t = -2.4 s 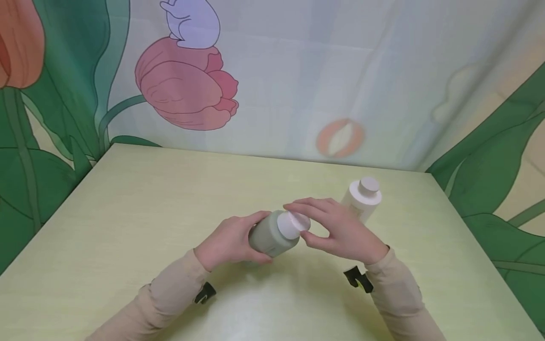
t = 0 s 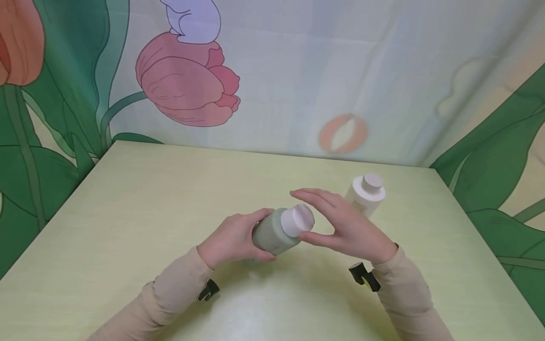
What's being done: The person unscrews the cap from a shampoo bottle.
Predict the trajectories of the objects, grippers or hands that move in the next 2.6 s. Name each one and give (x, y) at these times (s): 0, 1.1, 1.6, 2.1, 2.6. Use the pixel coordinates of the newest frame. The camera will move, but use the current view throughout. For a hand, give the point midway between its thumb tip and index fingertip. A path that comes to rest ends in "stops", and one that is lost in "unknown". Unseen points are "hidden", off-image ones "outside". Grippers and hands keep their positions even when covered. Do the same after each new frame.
grey-green shampoo bottle: (272, 234) (248, 233) (176, 201) (169, 212) (167, 225)
white cap of the green bottle: (297, 221) (309, 217) (232, 212) (222, 229) (220, 236)
left hand: (271, 231) (250, 222) (183, 191) (176, 198) (198, 173)
right hand: (288, 212) (291, 205) (224, 206) (217, 222) (273, 183)

